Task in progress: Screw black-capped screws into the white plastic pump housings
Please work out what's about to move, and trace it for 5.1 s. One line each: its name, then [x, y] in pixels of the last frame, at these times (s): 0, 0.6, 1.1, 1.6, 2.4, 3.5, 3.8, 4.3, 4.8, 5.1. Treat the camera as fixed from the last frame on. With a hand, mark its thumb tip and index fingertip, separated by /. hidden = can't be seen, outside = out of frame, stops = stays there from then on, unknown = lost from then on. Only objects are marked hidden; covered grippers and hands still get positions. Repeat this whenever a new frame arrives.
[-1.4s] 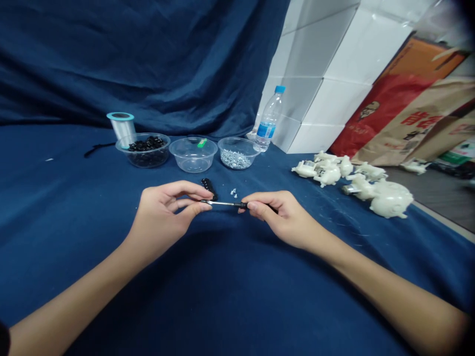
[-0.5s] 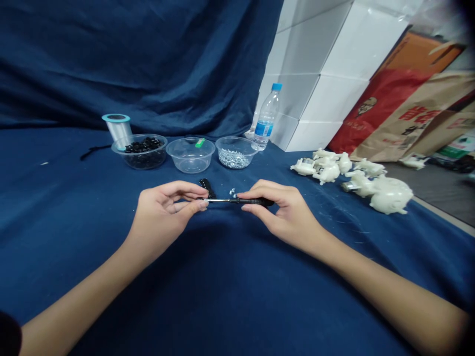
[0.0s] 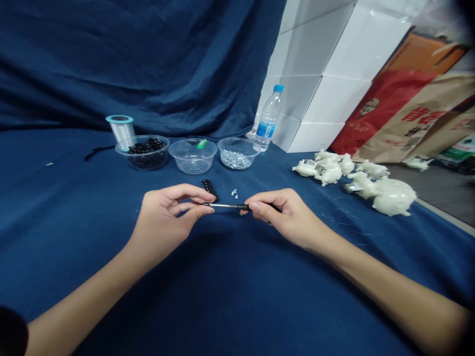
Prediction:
black-handled screwdriver: [246, 208] [244, 202] [244, 203] [243, 209] [245, 205] [247, 208] [243, 217] [246, 207] [246, 218] [244, 206]
left hand: [214, 206]/[213, 197] [213, 200]/[209, 191] [213, 201]/[206, 188] [213, 207]/[206, 191] [215, 206]/[206, 192] [221, 211]/[211, 191] [218, 211]/[214, 196] [218, 205]/[213, 187] [219, 211]/[220, 196] [217, 205]/[212, 187]
right hand: [246, 204]/[242, 217] [244, 210]/[242, 202] [250, 209]/[239, 201] [244, 211]/[238, 218] [251, 213]/[241, 204] [251, 214]/[241, 208] [240, 216]/[239, 232] [248, 211]/[243, 208] [243, 213]/[245, 227] [243, 215]/[245, 207]

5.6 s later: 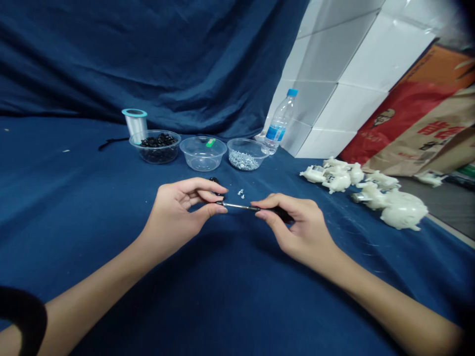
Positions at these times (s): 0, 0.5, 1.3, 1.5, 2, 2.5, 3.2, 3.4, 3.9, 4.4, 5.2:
black-handled screwdriver: [256, 209] [253, 221] [259, 211] [257, 222] [256, 209] [257, 210] [256, 215] [256, 206] [257, 216] [257, 209] [257, 215]
left hand: [230, 206]/[226, 190] [228, 211]/[234, 204] [228, 211]/[232, 199] [227, 211]/[236, 207] [224, 206]/[226, 194] [230, 209]/[231, 196] [225, 206]/[234, 195] [226, 203]/[228, 188] [229, 213]/[233, 198] [228, 207]/[229, 192] [228, 209]/[233, 197]
right hand: [258, 211]/[253, 210] [251, 221]/[251, 229] [256, 214]/[257, 216] [256, 219]/[262, 228] [252, 215]/[254, 209] [259, 210]/[250, 211] [251, 224]/[250, 211] [254, 212]/[254, 206] [255, 212]/[255, 220] [257, 213]/[252, 209] [250, 232]/[250, 215]

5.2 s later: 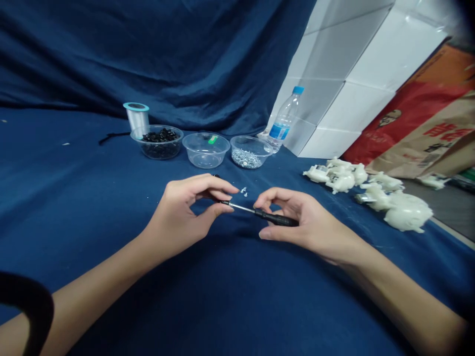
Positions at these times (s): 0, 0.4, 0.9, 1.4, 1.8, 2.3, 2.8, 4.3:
black-handled screwdriver: [263, 214] [265, 209] [260, 222] [259, 222] [262, 214] [265, 225] [275, 198] [270, 202]
small black plastic part: [225, 203] [228, 205] [230, 215] [227, 211] [228, 209] [234, 215] [213, 182] [216, 210]
left hand: [233, 207]/[239, 194] [237, 208]/[237, 188] [233, 214]/[244, 208] [230, 213]/[244, 207] [233, 211]/[239, 199] [232, 213]/[247, 213] [219, 181]/[222, 178] [221, 211]/[219, 202]
right hand: [255, 231]/[254, 214] [265, 216]/[255, 209] [256, 220]/[257, 235] [257, 224]/[255, 232] [261, 215]/[254, 217] [261, 219]/[260, 232] [272, 192]/[269, 201] [266, 197]/[261, 206]

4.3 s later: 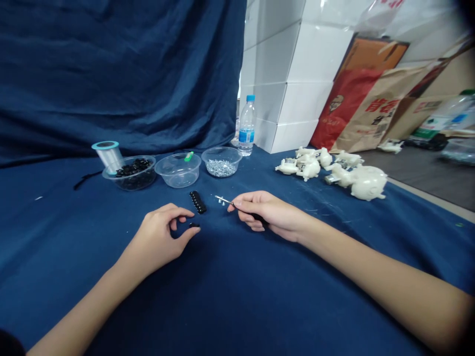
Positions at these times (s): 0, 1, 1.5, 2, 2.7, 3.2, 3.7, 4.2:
small black plastic part: [194, 225] [199, 216] [203, 215] [203, 214] hidden hidden hidden hidden
left hand: [198, 225]/[196, 217] [197, 219]/[202, 218] [200, 219]/[200, 220] [202, 215]/[198, 219] [204, 212]/[197, 189] [208, 210]/[203, 196] [212, 205]/[199, 192] [210, 199]/[189, 186]

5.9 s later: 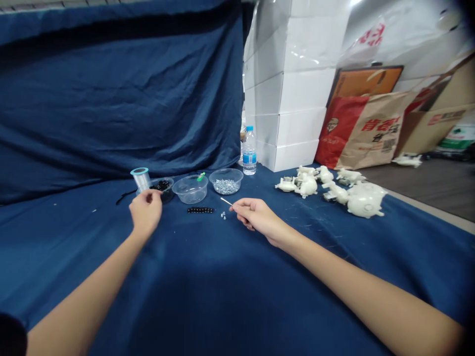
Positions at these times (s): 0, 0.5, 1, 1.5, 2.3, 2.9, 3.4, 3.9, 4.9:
small black plastic part: hidden hidden hidden hidden hidden hidden hidden [149, 183] [197, 225]
left hand: [166, 195]/[160, 192] [170, 186]/[168, 183] [166, 191]/[164, 190] [166, 191]/[166, 190] [166, 186]/[164, 184] [159, 189]/[157, 185] [159, 186]/[156, 183] [154, 175]/[152, 173] [198, 222]/[197, 224]

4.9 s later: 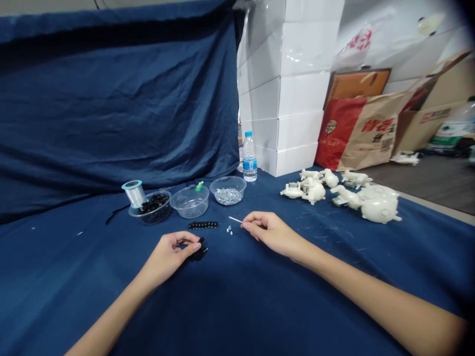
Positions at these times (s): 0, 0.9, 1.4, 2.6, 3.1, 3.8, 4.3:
black-handled screwdriver: [246, 223] [241, 219] [236, 222] [235, 235] [233, 237] stops
small black plastic part: [200, 245] [195, 251] [199, 250] [207, 255] [213, 255] stops
left hand: [202, 243]/[200, 244] [194, 238]/[205, 244] [199, 238]/[208, 234] [212, 257]/[214, 250] [212, 258]/[216, 248] [205, 245]/[216, 244] [210, 249]/[220, 244]
right hand: [243, 223]/[242, 229] [231, 224]/[232, 221] [228, 231]/[230, 234] [220, 254]/[222, 248] [217, 252]/[217, 248] [217, 252]/[218, 248] [217, 258]/[217, 249]

